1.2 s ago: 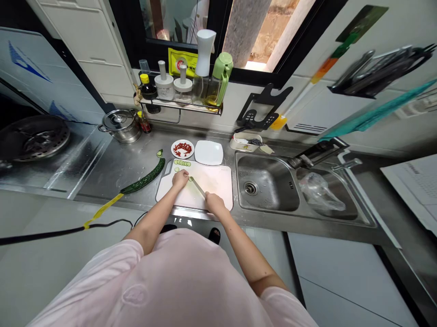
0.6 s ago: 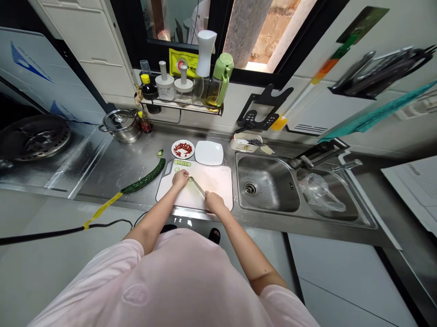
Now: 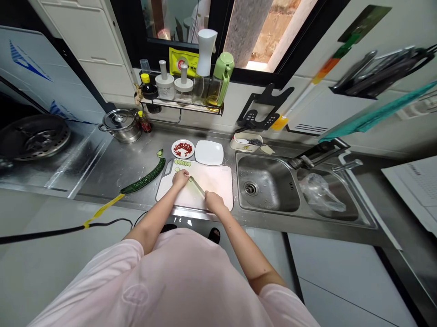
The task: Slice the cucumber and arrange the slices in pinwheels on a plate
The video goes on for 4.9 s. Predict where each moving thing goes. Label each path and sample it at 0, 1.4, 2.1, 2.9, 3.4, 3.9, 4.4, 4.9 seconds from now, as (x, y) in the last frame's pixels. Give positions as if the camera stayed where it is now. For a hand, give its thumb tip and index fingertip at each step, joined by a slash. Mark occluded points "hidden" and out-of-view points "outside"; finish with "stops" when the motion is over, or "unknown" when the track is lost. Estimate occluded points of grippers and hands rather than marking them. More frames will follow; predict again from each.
kitchen knife: (199, 187) (200, 189) (199, 188) (203, 193) (210, 190) stops
small cucumber piece: (188, 177) (190, 178) (189, 178) (191, 179) (191, 179) (192, 180) (176, 169) (175, 169)
left hand: (188, 177)/(188, 175) (188, 178)/(189, 175) (188, 177)/(189, 175) (189, 180)/(190, 176) (190, 180)/(190, 177) (191, 180)/(190, 180) (175, 172)/(176, 170) (174, 172)/(175, 172)
right hand: (208, 198)/(206, 198) (210, 200)/(207, 199) (209, 200)/(206, 199) (212, 204)/(210, 204) (214, 200)/(215, 200) stops

